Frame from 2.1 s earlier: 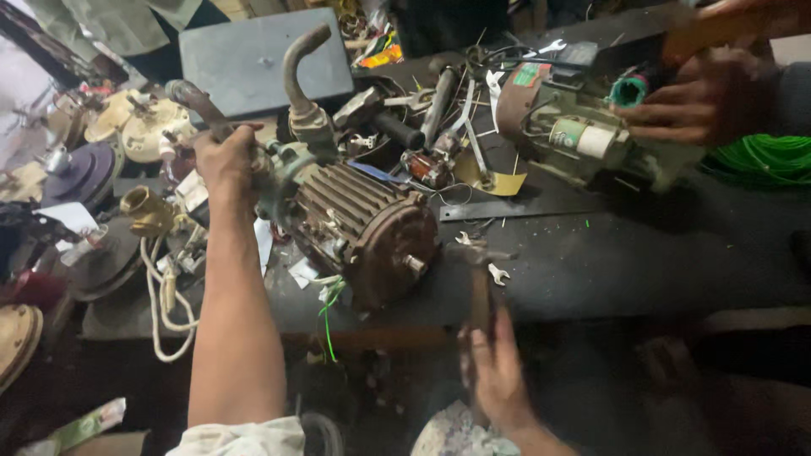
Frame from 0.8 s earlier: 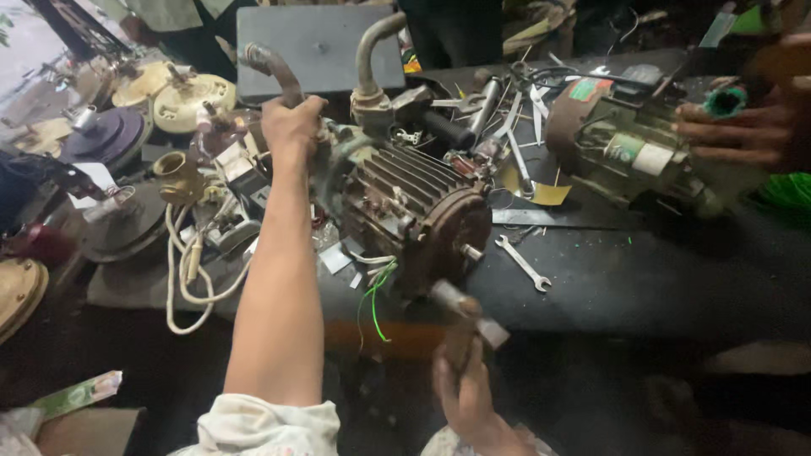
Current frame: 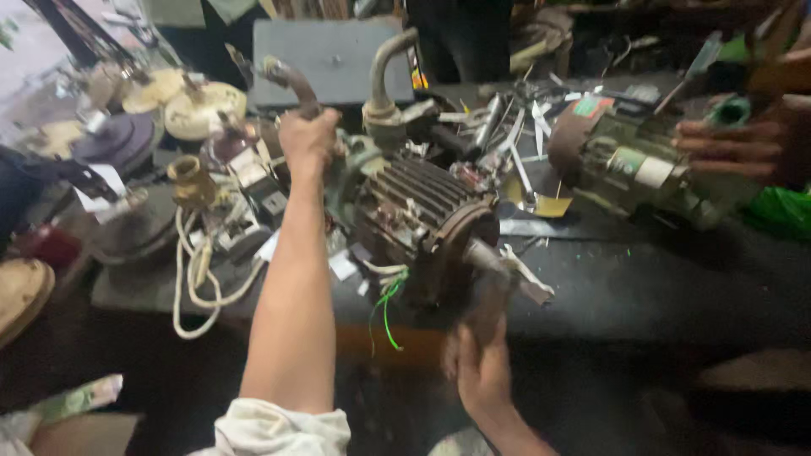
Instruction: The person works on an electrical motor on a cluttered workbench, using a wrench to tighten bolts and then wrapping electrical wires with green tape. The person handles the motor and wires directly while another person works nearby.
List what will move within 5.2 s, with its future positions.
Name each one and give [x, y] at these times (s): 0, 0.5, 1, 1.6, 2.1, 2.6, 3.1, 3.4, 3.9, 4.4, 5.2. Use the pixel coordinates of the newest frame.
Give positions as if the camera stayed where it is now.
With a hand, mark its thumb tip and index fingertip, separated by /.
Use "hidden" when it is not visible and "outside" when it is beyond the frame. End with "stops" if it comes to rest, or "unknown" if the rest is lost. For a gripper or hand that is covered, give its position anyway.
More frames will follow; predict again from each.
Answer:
wooden-handled hammer: [485, 310] [487, 357] [621, 294] [641, 292] stops
green and white motor lead wires: [390, 291] [390, 291] [390, 291] [390, 291] [390, 291] [390, 291] [390, 291] [390, 291] [390, 291] [451, 281] [457, 276]
left hand: [333, 116]/[325, 126] [329, 115]/[318, 123] [325, 119]/[312, 133] [324, 144]/[323, 155] [324, 138]/[308, 139] [317, 141]/[316, 140] [317, 141]/[315, 142] [303, 149]/[303, 156] [314, 183]/[272, 157] [424, 284]/[403, 247] [429, 298]/[386, 274]
right hand: [475, 339]/[478, 324] [470, 366]/[469, 360] [624, 315]/[639, 287] [473, 293]/[492, 285] [478, 274]/[492, 266] [492, 293]/[499, 281] [412, 312]/[472, 240] [444, 308]/[491, 220] [475, 270]/[498, 185] [498, 328]/[495, 311] [544, 292]/[553, 288]

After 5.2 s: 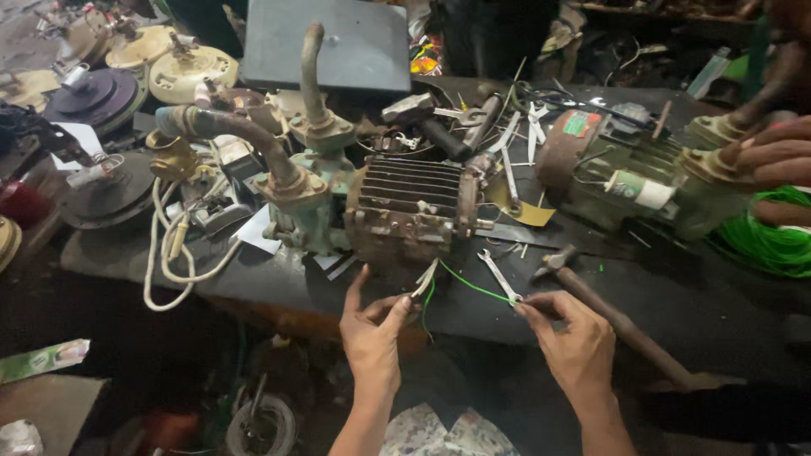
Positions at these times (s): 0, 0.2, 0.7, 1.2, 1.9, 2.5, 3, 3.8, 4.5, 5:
left hand: [406, 299]/[366, 269] [411, 294]/[358, 256] [436, 302]/[404, 252] [423, 303]/[376, 263] [433, 302]/[380, 261] [421, 299]/[377, 260] [420, 308]/[364, 273] [426, 307]/[376, 285] [424, 315]/[369, 277] [420, 289]/[363, 248]
right hand: [521, 305]/[530, 301] [529, 319]/[535, 311] [496, 363]/[497, 347] [440, 306]/[433, 288] [445, 291]/[441, 278] [454, 280]/[448, 261] [473, 289]/[474, 279] [482, 292]/[493, 282] [439, 307]/[438, 290] [460, 298]/[464, 287]

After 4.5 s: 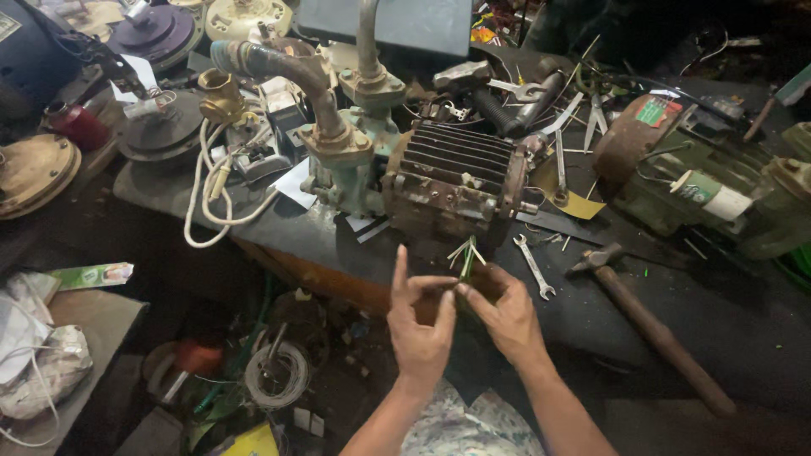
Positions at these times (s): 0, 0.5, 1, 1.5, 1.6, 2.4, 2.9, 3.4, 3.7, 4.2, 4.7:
left hand: [448, 295]/[398, 246] [447, 268]/[396, 217] [434, 273]/[383, 216] [435, 294]/[385, 243] [443, 292]/[396, 240] [450, 277]/[403, 221] [440, 289]/[392, 234] [468, 404]/[489, 365] outside/[558, 452] outside outside
right hand: [463, 290]/[464, 272] [487, 285]/[493, 274] [487, 286]/[491, 276] [485, 296]/[489, 282] [484, 304]/[489, 284] [560, 376]/[557, 361] [503, 417]/[500, 405] [505, 443]/[507, 421] outside/[532, 448] [664, 212]/[688, 181] [726, 56]/[718, 44]

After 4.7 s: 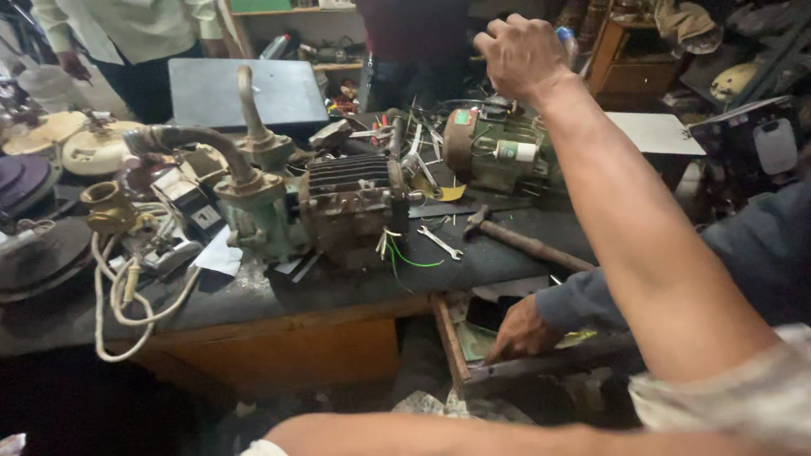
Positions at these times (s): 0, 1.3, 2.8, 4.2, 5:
green-handled scissors: [436, 128] [436, 128] [424, 130] [444, 118] [508, 297]
left hand: outside/[763, 448] [360, 358]/[351, 338] [344, 351]/[335, 336] [424, 306]/[400, 260] [470, 347]/[473, 346]
right hand: [492, 52]/[486, 49] [559, 286]/[554, 271] [423, 135]/[429, 120] [444, 165]/[441, 149] [515, 322]/[533, 304]

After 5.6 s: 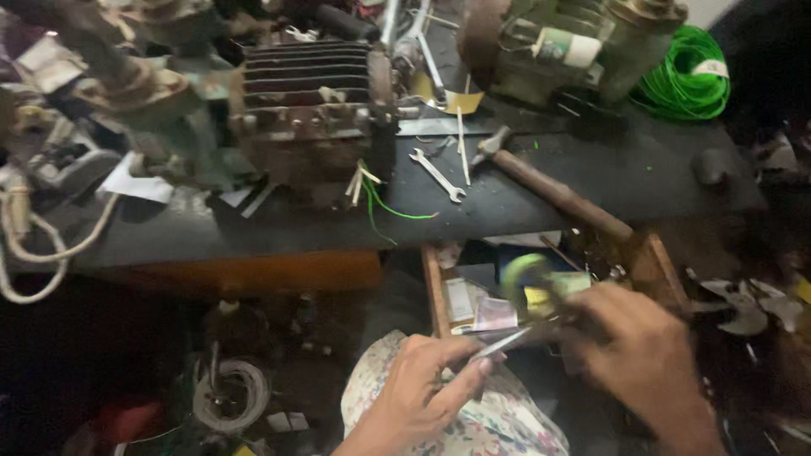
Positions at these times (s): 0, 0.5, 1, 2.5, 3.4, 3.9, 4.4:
green-handled scissors: [539, 317] [648, 348] [587, 276] [405, 157] [396, 165] [423, 144] [403, 169]
wooden workbench drawer: [551, 298] [558, 289] [546, 253] hidden hidden hidden hidden
green and white motor lead wires: [369, 193] [369, 193] [369, 193] [384, 207] [388, 210] [394, 209] [400, 204]
left hand: [489, 370]/[488, 347] [480, 360]/[505, 321] [487, 301]/[495, 262] [361, 196]/[375, 168] [357, 194]/[370, 175] [359, 188]/[374, 166] [364, 191]/[372, 173]
right hand: [561, 332]/[573, 299] [593, 375]/[618, 370] [556, 293]/[576, 286] [399, 188]/[400, 114] [397, 188]/[373, 125] [423, 176]/[419, 98] [414, 200]/[386, 123]

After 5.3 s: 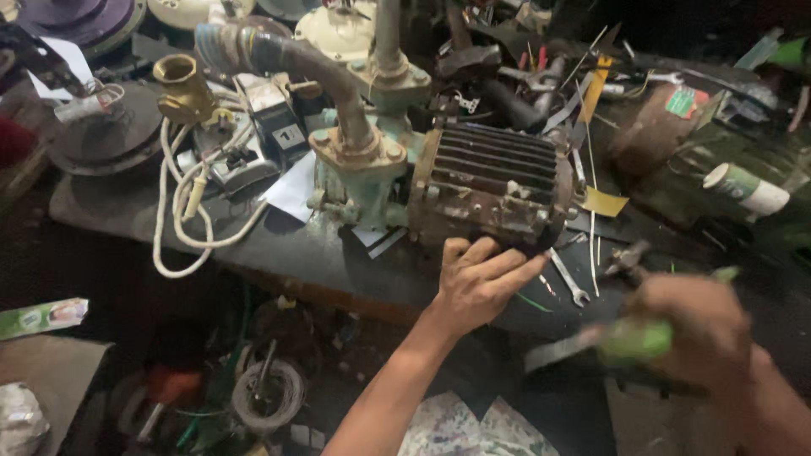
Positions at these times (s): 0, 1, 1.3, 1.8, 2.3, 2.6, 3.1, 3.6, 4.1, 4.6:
green-handled scissors: [621, 339] [656, 322] [605, 360] [567, 324] [582, 341] [547, 319] [555, 343] [595, 334] [697, 305] [588, 264]
green and white motor lead wires: [532, 289] [525, 302] [532, 305] [529, 279] [534, 306] [528, 279] [535, 302] stops
left hand: [515, 273]/[540, 263] [526, 272]/[546, 253] [530, 269]/[543, 254] [533, 271]/[533, 274] [527, 270]/[543, 257] [533, 268]/[539, 262] [527, 270]/[544, 258] [524, 269]/[544, 259] [518, 277]/[551, 259] [521, 280]/[548, 263]
right hand: [590, 338]/[627, 270] [739, 304]/[657, 273] [614, 326]/[594, 294] [558, 294]/[555, 262] [596, 304]/[604, 269] [550, 295]/[556, 264] [568, 315]/[583, 274] [619, 307]/[636, 277] [651, 318]/[635, 281] [567, 270]/[568, 243]

